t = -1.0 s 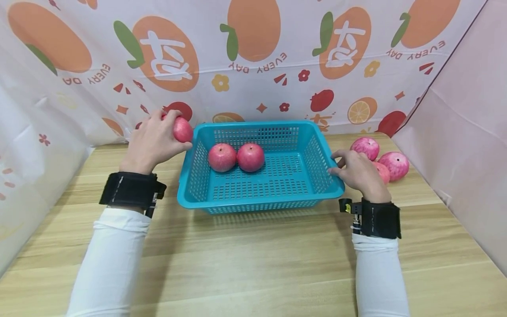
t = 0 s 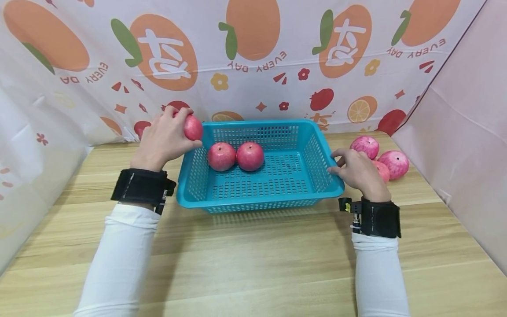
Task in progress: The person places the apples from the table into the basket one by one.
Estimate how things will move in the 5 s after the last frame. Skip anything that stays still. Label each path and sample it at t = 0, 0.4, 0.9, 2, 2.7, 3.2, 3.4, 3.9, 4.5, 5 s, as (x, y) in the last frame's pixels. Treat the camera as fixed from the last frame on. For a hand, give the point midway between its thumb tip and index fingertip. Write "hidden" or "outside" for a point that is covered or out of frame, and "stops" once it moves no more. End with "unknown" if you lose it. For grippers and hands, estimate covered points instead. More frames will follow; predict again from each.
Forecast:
red apple: (191, 129) (195, 128) (197, 127) (204, 123) (212, 122) (221, 123) (224, 124) (234, 127) (246, 128) (253, 129)
left hand: (182, 127) (186, 126) (188, 125) (195, 119) (204, 121) (213, 123) (217, 124) (227, 126) (240, 129) (246, 129)

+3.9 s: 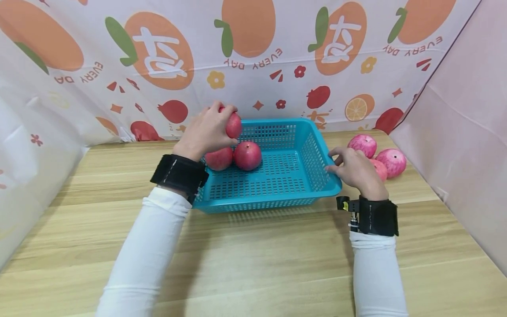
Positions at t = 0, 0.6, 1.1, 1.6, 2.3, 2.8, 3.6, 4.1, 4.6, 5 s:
red apple: (231, 126) (242, 127) (250, 127) (257, 130) (268, 132) (275, 136) (278, 142) (279, 146) (279, 153) (279, 154)
left hand: (223, 125) (236, 128) (243, 129) (249, 130) (261, 133) (267, 137) (267, 142) (269, 146) (267, 151) (266, 152)

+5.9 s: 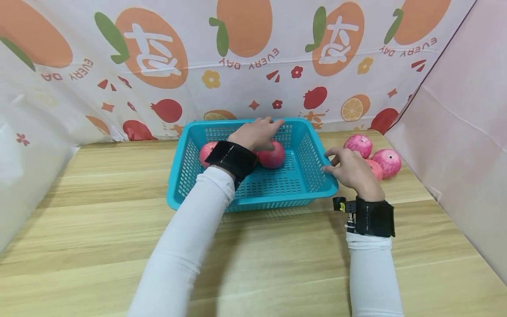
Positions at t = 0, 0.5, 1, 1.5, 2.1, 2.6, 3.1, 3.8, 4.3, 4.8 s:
left hand: (267, 136) (264, 131) (260, 131) (254, 127) (239, 121) (217, 119) (193, 120) (157, 132) (155, 156) (164, 170)

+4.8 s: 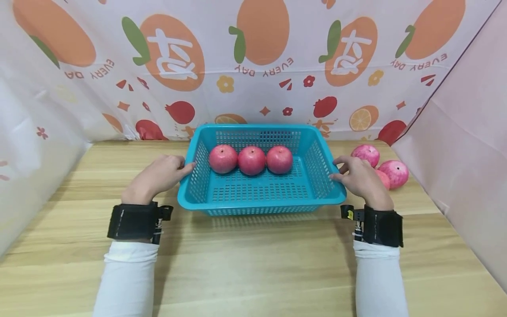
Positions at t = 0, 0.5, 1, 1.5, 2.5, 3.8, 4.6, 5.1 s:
red apple: (381, 180) (381, 180) (381, 180) (381, 180) (381, 180) (355, 176) (355, 170) (353, 167)
right hand: (321, 170) (321, 169) (335, 155) (361, 159) (361, 173) (356, 176) (356, 171) (356, 168)

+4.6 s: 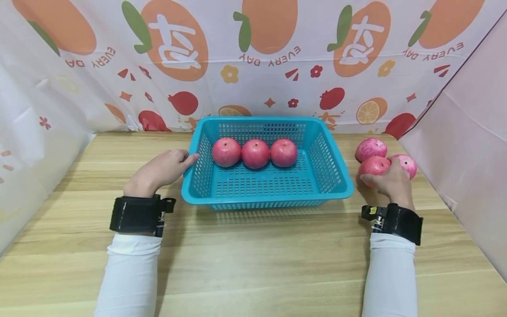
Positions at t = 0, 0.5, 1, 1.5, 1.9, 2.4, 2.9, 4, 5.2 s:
red apple: (375, 171) (374, 168) (377, 161) (379, 157) (380, 152) (378, 149) (376, 150) (354, 147) (328, 139)
right hand: (364, 167) (363, 163) (365, 155) (367, 150) (367, 147) (364, 144) (362, 143) (341, 141) (314, 132)

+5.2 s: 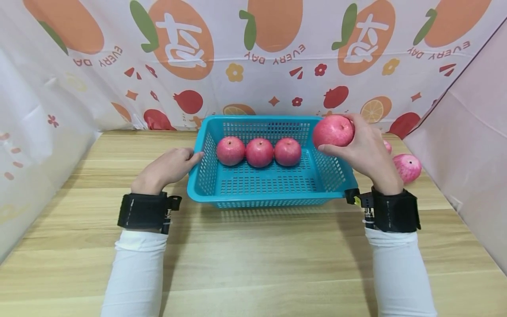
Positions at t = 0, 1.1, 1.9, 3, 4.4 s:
red apple: (334, 135) (301, 140) (286, 155) (273, 161) (251, 148)
right hand: (318, 129) (286, 139) (270, 157) (257, 162) (235, 149)

